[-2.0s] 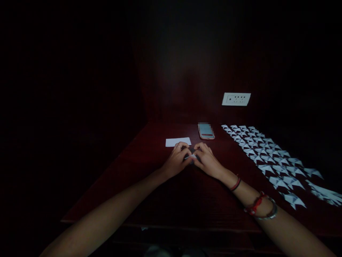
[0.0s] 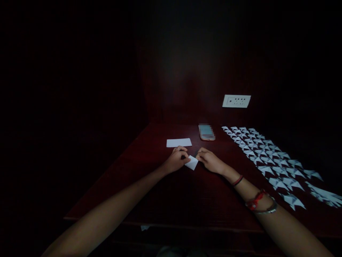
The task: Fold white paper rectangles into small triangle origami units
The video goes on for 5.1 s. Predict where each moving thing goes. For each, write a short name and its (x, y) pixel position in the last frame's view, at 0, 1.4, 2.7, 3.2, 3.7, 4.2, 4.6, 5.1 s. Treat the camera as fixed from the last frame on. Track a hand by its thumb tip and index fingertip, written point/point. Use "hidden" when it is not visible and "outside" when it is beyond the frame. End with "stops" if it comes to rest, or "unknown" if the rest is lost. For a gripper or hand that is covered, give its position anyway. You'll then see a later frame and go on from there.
left hand: (190, 159)/(189, 161) (189, 164)/(191, 161) (191, 169)/(192, 155) (192, 167)/(187, 157) stops
right hand: (199, 158)/(197, 163) (197, 161)/(193, 159) (201, 164)/(196, 157) (198, 160)/(198, 161) (199, 156)/(201, 163) (199, 161)/(195, 162) (197, 163)/(191, 160) (198, 155)/(198, 154)

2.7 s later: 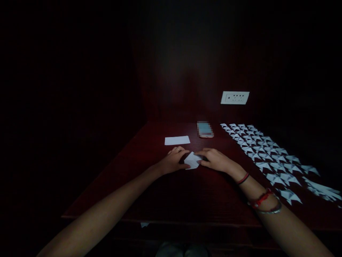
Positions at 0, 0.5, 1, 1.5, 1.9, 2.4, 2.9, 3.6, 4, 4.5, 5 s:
left hand: (190, 167)/(191, 153) (191, 165)/(186, 155) (191, 164)/(186, 156) (191, 163)/(189, 157) (191, 163)/(190, 157) (192, 164)/(191, 160) (193, 165)/(192, 150) (194, 165)/(196, 153) (193, 166)/(192, 154) (193, 166)/(190, 160) (192, 155)/(192, 155)
right hand: (200, 162)/(195, 155) (198, 158)/(197, 159) (198, 154)/(201, 160) (198, 159)/(194, 160) (196, 161)/(190, 159) (198, 153)/(197, 152) (196, 156)/(195, 154) (200, 157)/(197, 155) (200, 158)/(195, 156) (196, 160)/(195, 157) (197, 154)/(196, 152)

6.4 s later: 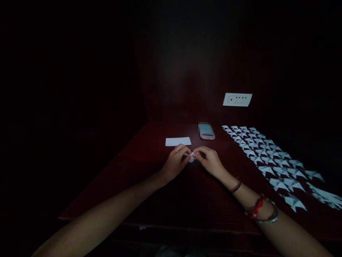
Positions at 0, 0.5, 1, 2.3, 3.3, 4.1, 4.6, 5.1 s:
folded white origami paper: (192, 157) (192, 157) (193, 159) (191, 166) stops
left hand: (190, 156)/(192, 156) (190, 155)/(191, 157) (191, 158)/(191, 159) (189, 165)/(190, 163) (187, 168)/(193, 167) stops
right hand: (195, 155)/(193, 154) (194, 155)/(194, 156) (195, 153)/(195, 158) (196, 165)/(192, 165) (197, 169)/(192, 169) (197, 170)/(194, 172) (198, 170)/(192, 166) (199, 169)/(194, 169)

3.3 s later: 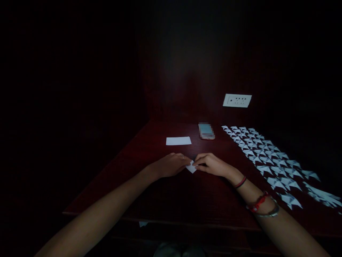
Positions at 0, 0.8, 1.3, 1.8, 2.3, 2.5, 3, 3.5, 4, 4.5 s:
folded white origami paper: (191, 166) (192, 167) (192, 166) (193, 167) (193, 166) (194, 166) (195, 164) (196, 161) stops
right hand: (197, 167)/(192, 167) (197, 168)/(194, 170) (198, 168)/(192, 164) (199, 167)/(194, 167) (204, 171)/(197, 170) (205, 172)/(199, 171) (203, 165)/(200, 162) (201, 161)/(198, 163) (201, 157)/(200, 160) (200, 155)/(201, 158)

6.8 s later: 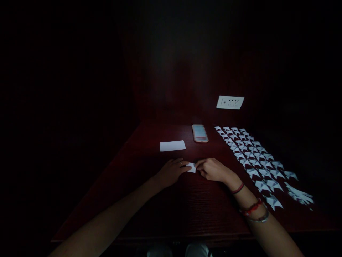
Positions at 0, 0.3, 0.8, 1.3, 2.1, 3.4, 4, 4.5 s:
right hand: (202, 171)/(196, 172) (201, 165)/(194, 164) (197, 168)/(196, 167) (196, 165)/(195, 162) (197, 163)/(197, 162) (198, 166)/(194, 162) (199, 169)/(195, 170) (199, 169)/(194, 170)

